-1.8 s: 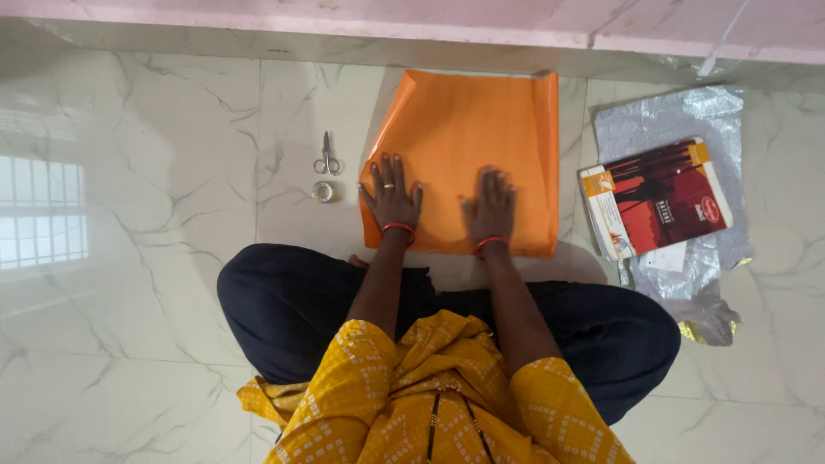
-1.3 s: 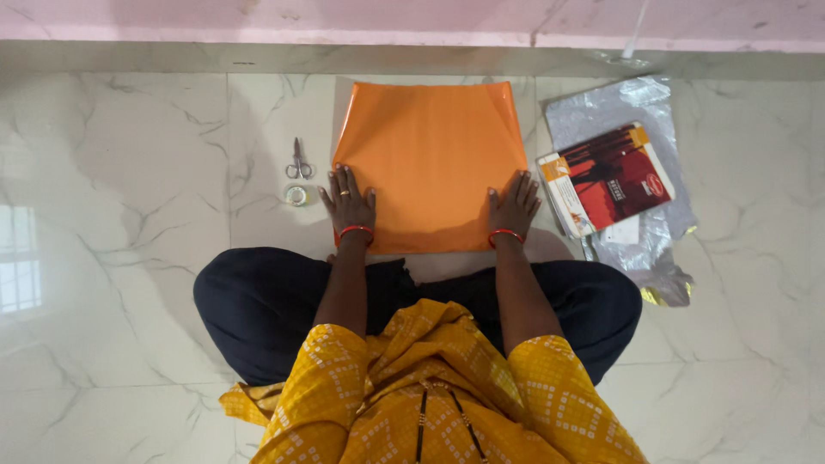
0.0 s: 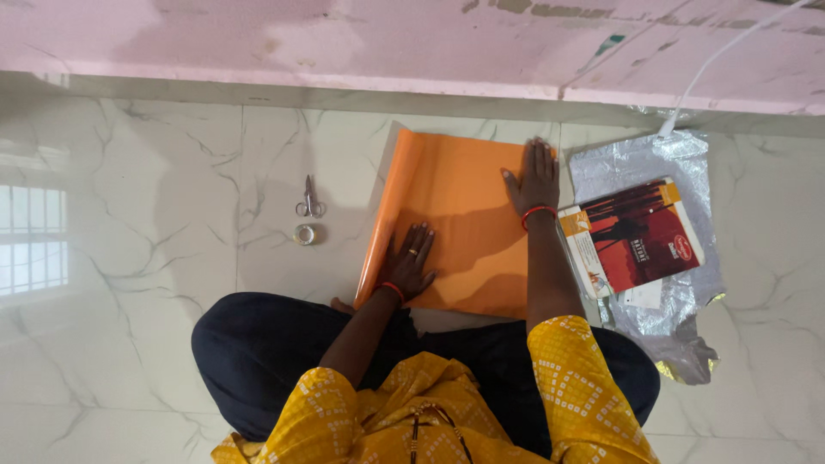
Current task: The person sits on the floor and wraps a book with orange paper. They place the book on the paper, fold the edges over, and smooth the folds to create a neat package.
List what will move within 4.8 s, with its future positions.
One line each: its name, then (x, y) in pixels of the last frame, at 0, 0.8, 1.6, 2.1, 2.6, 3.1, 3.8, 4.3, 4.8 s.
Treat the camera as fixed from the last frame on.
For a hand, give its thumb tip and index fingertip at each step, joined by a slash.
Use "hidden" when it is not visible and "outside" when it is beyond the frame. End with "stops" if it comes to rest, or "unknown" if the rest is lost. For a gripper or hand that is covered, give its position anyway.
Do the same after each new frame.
orange wrapping paper: (464, 222) (455, 218) (448, 224) (447, 217) (446, 218) (453, 219) (458, 214) (466, 218) (456, 215)
left hand: (436, 274)/(431, 231) (438, 268)/(434, 231) (407, 194)/(379, 163) (383, 174)/(359, 145) (395, 233)/(364, 213) (419, 241)/(391, 213) (431, 244)/(402, 209) stops
right hand: (504, 173)/(532, 142) (436, 255)/(452, 226) (424, 265)/(432, 233) (426, 257)/(435, 226) (431, 254)/(450, 225) (450, 247)/(477, 220) (465, 182)/(483, 149) (518, 187)/(552, 168) (497, 242)/(533, 231)

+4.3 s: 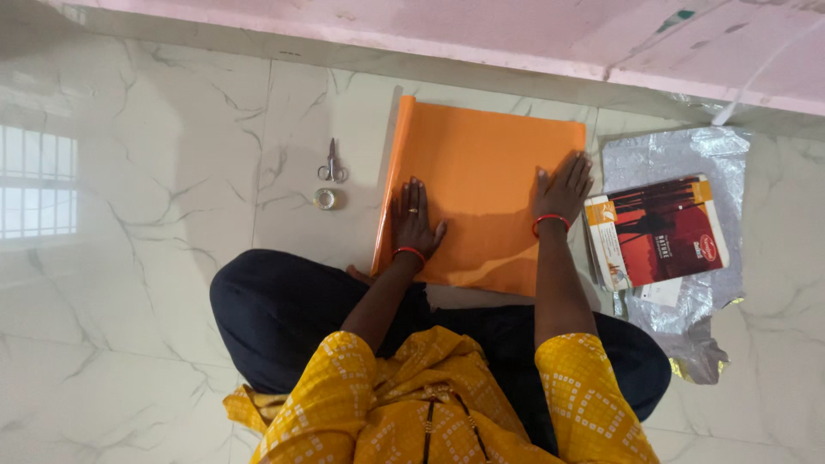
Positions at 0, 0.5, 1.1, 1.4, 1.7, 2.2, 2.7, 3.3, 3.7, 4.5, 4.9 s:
orange wrapping paper: (482, 196) (466, 222) (471, 220) (463, 216) (462, 218) (498, 223) (489, 220) stops
red-covered book: (656, 232) (656, 232) (656, 232) (656, 232) (656, 232) (656, 232) (668, 224) (607, 162) (501, 199) (516, 199) (522, 200)
left hand: (445, 221)/(419, 183) (444, 220)/(418, 187) (457, 236)/(457, 203) (422, 206)/(411, 173) (416, 199)/(395, 165) (442, 211)/(449, 183) (474, 269)/(490, 240) (466, 267)/(473, 232) (453, 247)/(455, 210) (448, 251)/(459, 216) (455, 257)/(466, 224)
right hand: (541, 169)/(578, 152) (512, 223)/(550, 215) (479, 228)/(499, 201) (498, 216)/(523, 191) (517, 211)/(548, 190) (529, 217)/(559, 198) (623, 240)/(612, 243) (592, 233)/(591, 229) (524, 229)/(525, 227) (536, 234)/(562, 224) (541, 236)/(565, 232)

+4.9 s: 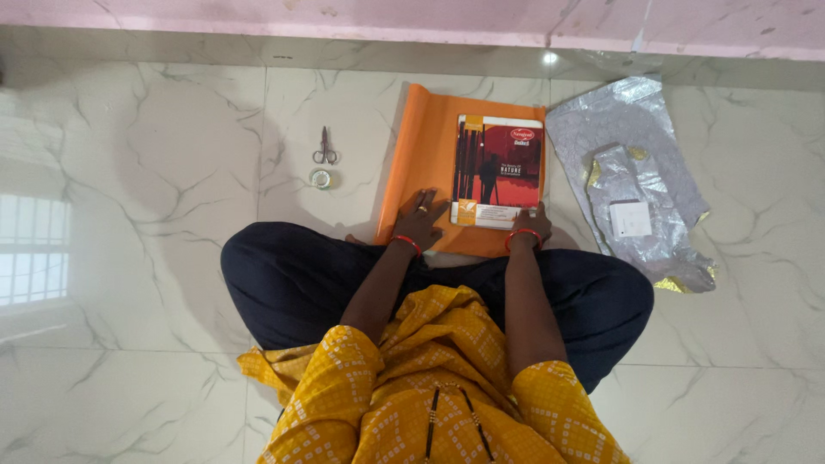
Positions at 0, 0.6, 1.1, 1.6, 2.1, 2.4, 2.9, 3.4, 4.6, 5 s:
orange wrapping paper: (463, 174) (463, 174) (463, 174) (463, 174) (463, 174) (463, 174) (463, 174) (463, 174) (429, 172) (418, 162)
red-covered book: (498, 171) (475, 164) (473, 159) (472, 162) (476, 162) (477, 161) (480, 159) (456, 159) stops
left hand: (441, 233)/(448, 201) (436, 229)/(429, 185) (436, 218)/(427, 183) (437, 218)/(425, 185) (435, 221)/(427, 185) (436, 219)/(429, 184) (439, 219)/(431, 183) (439, 220)/(431, 184) (358, 198)/(353, 186) (359, 165)/(357, 165)
right hand: (521, 205)/(543, 200) (485, 210)/(519, 190) (549, 202)/(554, 195) (504, 203)/(512, 201) (505, 206)/(517, 206) (506, 210)/(516, 206) (511, 211)/(515, 204) (467, 212)/(492, 183) (444, 224)/(468, 191) (431, 234)/(446, 195)

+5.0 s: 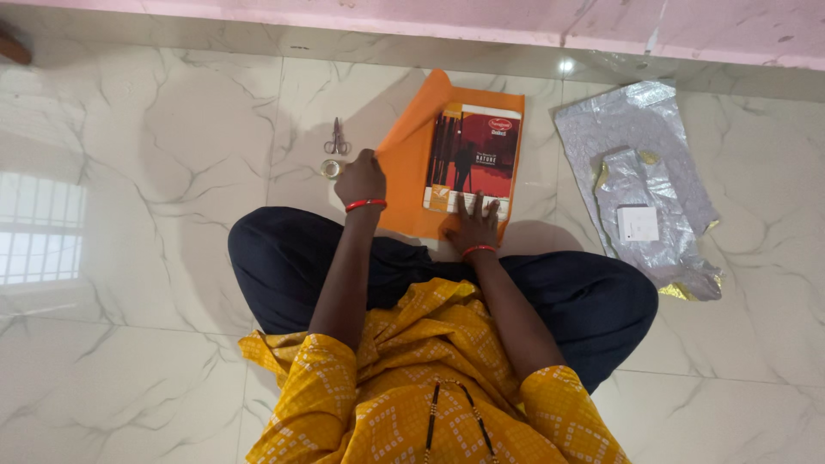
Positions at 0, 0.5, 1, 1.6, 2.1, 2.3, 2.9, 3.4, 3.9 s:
orange wrapping paper: (436, 160) (436, 167) (431, 166) (439, 175) (440, 174) (439, 173) (444, 179) (444, 179) (451, 170)
left hand: (374, 159)/(373, 159) (466, 203)/(455, 201) (461, 206)/(459, 205) (452, 238)/(451, 204) (453, 236)/(457, 209) (451, 239)/(456, 210) (449, 240)/(450, 212) (445, 242)/(446, 211) (455, 228)/(445, 194)
right hand: (443, 232)/(460, 193) (434, 231)/(448, 204) (473, 195)/(463, 200) (476, 174)/(467, 175) (477, 184)/(489, 182) (474, 183)/(490, 182) (474, 195)/(485, 195) (474, 190)/(479, 188) (479, 172)/(480, 175)

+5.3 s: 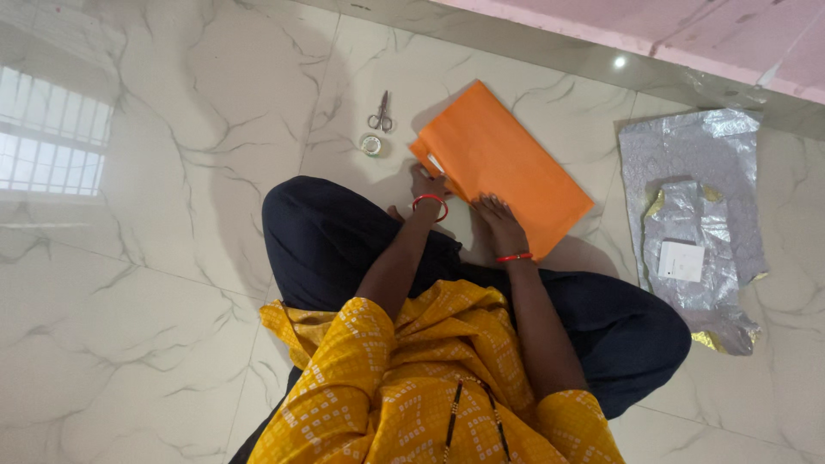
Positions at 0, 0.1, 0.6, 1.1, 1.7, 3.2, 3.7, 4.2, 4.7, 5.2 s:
orange wrapping paper: (503, 170) (506, 173) (508, 172) (480, 197) (485, 202) (481, 198) (485, 198) (499, 202) (498, 205) (495, 213)
red-covered book: hidden hidden hidden (475, 192) (492, 201) hidden hidden hidden hidden hidden
left hand: (444, 173)/(426, 164) (431, 166)/(405, 143) (440, 156)/(442, 133) (452, 170)/(459, 162) (468, 192)/(481, 179) (441, 173)/(428, 170) (445, 171)/(461, 157) (460, 182)/(471, 172) (461, 210)/(468, 183) (471, 226)/(490, 208)
right hand: (490, 224)/(478, 201) (492, 225)/(479, 203) (504, 219)/(487, 200) (517, 232)/(514, 206) (530, 227)/(527, 208) (534, 218)/(538, 210) (537, 218)/(538, 210) (533, 217)/(539, 212) (541, 222)/(549, 223) (536, 225)/(544, 224)

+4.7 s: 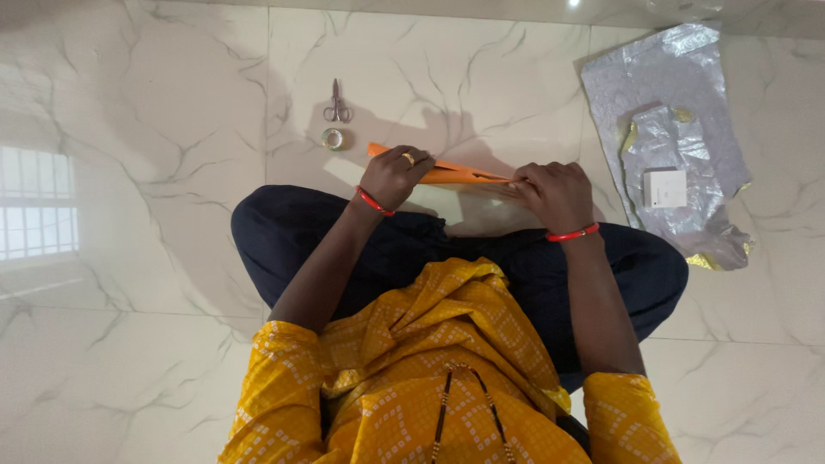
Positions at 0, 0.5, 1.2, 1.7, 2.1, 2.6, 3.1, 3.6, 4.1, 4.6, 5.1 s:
orange wrapping paper: (467, 177) (466, 186) (461, 189) (457, 190) (462, 194) (468, 203) (461, 216) (474, 137) (469, 136) stops
left hand: (430, 190)/(431, 160) (443, 205)/(458, 182) (409, 201)/(398, 192) (406, 190)/(395, 185) (405, 190)/(394, 185) (400, 205)/(389, 199) (398, 248)/(396, 248) (422, 188)/(423, 186) (420, 194)/(425, 184) (426, 181)/(421, 181) (423, 179)/(416, 175)
right hand: (516, 184)/(524, 183) (510, 189)/(518, 186) (511, 189)/(520, 187) (514, 191)/(521, 181) (524, 208)/(525, 190) (548, 209)/(548, 202) (528, 247)/(532, 245) (538, 185)/(537, 184) (495, 195)/(486, 171) (497, 182)/(495, 174) (497, 174)/(499, 170)

